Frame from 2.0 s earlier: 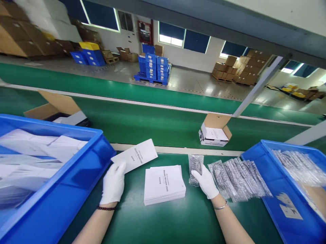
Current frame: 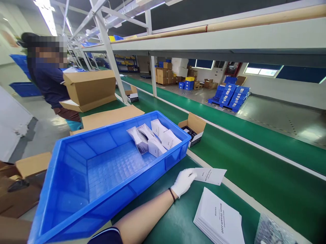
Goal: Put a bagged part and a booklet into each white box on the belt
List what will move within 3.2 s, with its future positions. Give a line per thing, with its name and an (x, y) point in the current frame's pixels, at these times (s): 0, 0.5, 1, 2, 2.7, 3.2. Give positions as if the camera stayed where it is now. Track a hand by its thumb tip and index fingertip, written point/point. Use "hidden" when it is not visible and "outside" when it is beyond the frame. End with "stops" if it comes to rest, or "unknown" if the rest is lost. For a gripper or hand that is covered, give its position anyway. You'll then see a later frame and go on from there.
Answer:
white booklet: (209, 176) (207, 174) (204, 175) hidden (230, 160) (230, 160)
white booklet: (220, 218) (220, 218) (220, 218) (220, 218) (220, 218) (232, 210)
bubble-bagged part: hidden (270, 240) (208, 139) (215, 149) hidden hidden
left hand: (194, 174)/(198, 174) (194, 173)/(197, 171) (191, 169)/(195, 164) (191, 164)/(190, 158) (196, 169)/(199, 165) (205, 186)/(206, 173)

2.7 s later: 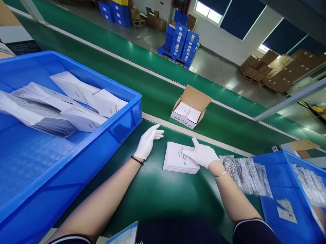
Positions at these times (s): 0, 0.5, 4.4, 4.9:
white booklet: (182, 155) (190, 149) (162, 128) (160, 126)
left hand: (156, 129)/(159, 125) (168, 141)/(168, 130) (152, 130)/(154, 128) (155, 130)/(152, 122)
right hand: (184, 148)/(193, 138) (201, 148)/(200, 148) (217, 151)/(216, 146) (216, 151)/(215, 145)

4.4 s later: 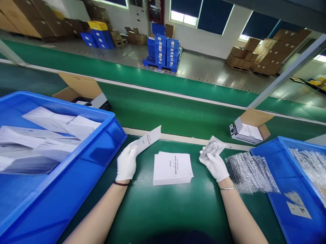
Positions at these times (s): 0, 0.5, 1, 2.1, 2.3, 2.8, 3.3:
white booklet: (146, 141) (141, 139) hidden (126, 142) (121, 139) (122, 134) (139, 110)
bubble-bagged part: (212, 149) (210, 150) (212, 150) (124, 106) (122, 106) (134, 112) hidden
left hand: (135, 146)/(137, 144) (137, 146)/(134, 137) unknown
right hand: (207, 153)/(207, 147) (207, 152)/(206, 147) (206, 153)/(206, 147) (135, 104)/(133, 102) (131, 106)/(130, 105) (136, 111)/(136, 111) (150, 120)/(145, 116)

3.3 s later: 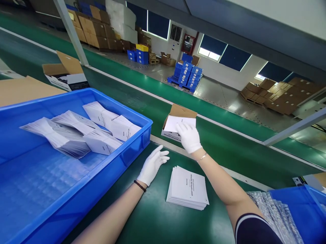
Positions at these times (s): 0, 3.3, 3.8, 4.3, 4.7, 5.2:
white booklet: (178, 125) (295, 173) stops
white booklet: (188, 186) (164, 152) (167, 155) (170, 157) stops
left hand: (161, 151)/(162, 146) (161, 161)/(160, 160) unknown
right hand: (178, 134)/(173, 129) (221, 186)/(222, 173) (222, 186)/(221, 175) stops

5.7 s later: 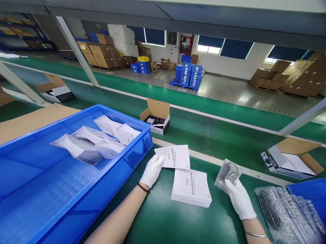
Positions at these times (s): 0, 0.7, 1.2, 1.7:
white booklet: (173, 157) (169, 163) (172, 149) (180, 130)
bubble-bagged part: (228, 176) (162, 121) (169, 126) hidden
right hand: (225, 178)/(225, 171) (168, 119)/(166, 118) (174, 127)/(172, 126) (179, 137)/(173, 132)

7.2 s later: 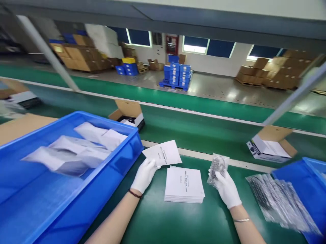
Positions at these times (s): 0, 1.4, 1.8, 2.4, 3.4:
white booklet: (163, 153) hidden hidden (162, 160) (173, 141)
bubble-bagged part: (218, 169) (216, 167) (212, 163) (162, 127) (177, 131)
right hand: (216, 171)/(215, 165) (218, 170)/(215, 164) (212, 165)/(209, 157) (165, 125)/(164, 126) (175, 143)/(169, 140)

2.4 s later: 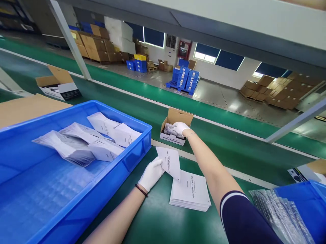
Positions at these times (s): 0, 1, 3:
white booklet: (169, 161) (181, 144) (227, 149)
bubble-bagged part: (172, 129) (189, 135) hidden
right hand: (175, 127)/(174, 128) (185, 146)/(179, 143) (256, 202)/(262, 204)

